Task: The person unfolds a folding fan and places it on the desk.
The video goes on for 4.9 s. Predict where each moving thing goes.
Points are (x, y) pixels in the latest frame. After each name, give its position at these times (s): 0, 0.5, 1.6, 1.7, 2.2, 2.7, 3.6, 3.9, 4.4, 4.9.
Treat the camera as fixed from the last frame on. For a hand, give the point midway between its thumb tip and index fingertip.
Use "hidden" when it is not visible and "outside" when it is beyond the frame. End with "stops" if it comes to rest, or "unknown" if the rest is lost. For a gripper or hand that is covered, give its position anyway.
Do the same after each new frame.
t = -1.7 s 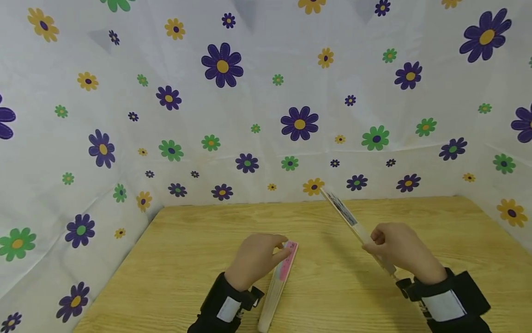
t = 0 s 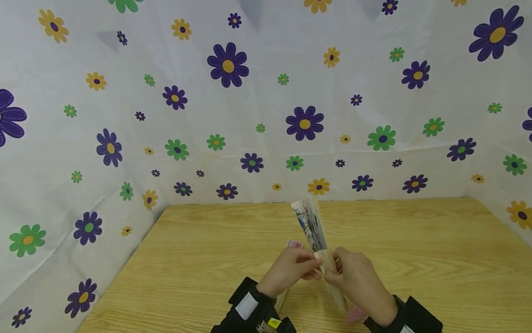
white folding fan with bird and blossom painting: (322, 253) (323, 248) (322, 239) (322, 239) (323, 237) (322, 234) (325, 230) (325, 229) (326, 221) (324, 216)
left hand: (311, 258) (309, 258) (307, 259) (307, 258) (305, 255) (303, 252) (300, 250) (299, 250) (298, 245) (294, 240)
right hand: (317, 263) (322, 259) (328, 252) (329, 252) (331, 250) (332, 250) (340, 250) (340, 250) (337, 242) (338, 237)

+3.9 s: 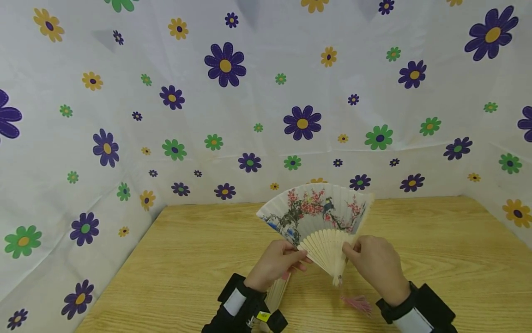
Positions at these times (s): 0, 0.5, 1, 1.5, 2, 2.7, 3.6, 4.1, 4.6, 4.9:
white folding fan with bird and blossom painting: (322, 228) (323, 221) (322, 215) (324, 208) (323, 205) (322, 202) (383, 210) (384, 225) stops
left hand: (297, 249) (295, 244) (292, 239) (291, 237) (288, 233) (285, 232) (343, 230) (359, 241) (309, 217) (240, 203)
right hand: (338, 249) (334, 241) (336, 236) (339, 231) (339, 229) (339, 228) (395, 223) (438, 233) (377, 228) (289, 266)

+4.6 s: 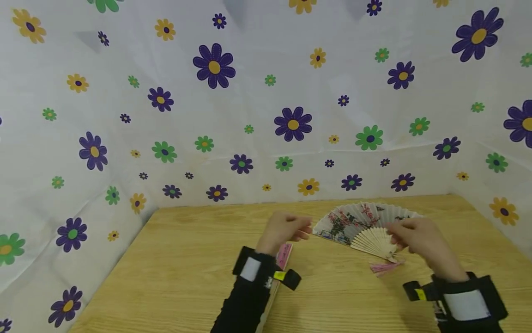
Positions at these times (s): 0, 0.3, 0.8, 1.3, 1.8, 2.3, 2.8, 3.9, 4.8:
pink and white folding fan: (275, 286) (275, 286) (270, 286) (276, 282) (299, 239) (304, 239) (317, 252) (318, 240) (321, 233)
left hand: (299, 219) (230, 206) (201, 209) (225, 213) (275, 230) (290, 231) (304, 246) (299, 241) (295, 238)
right hand: (367, 229) (280, 268) (255, 282) (260, 277) (289, 246) (294, 242) (307, 256) (316, 246) (324, 242)

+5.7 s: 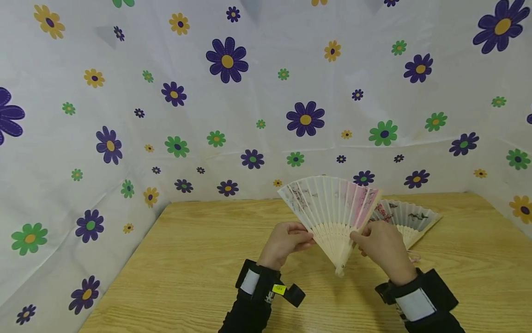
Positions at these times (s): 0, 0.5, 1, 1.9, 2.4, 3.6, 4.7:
pink and white folding fan: (333, 222) (334, 220) (333, 215) (332, 210) (330, 209) (330, 200) (327, 191)
left hand: (301, 229) (300, 227) (297, 225) (293, 221) (290, 221) (286, 217) (281, 214)
right hand: (342, 237) (344, 235) (346, 231) (345, 226) (343, 228) (349, 221) (347, 214)

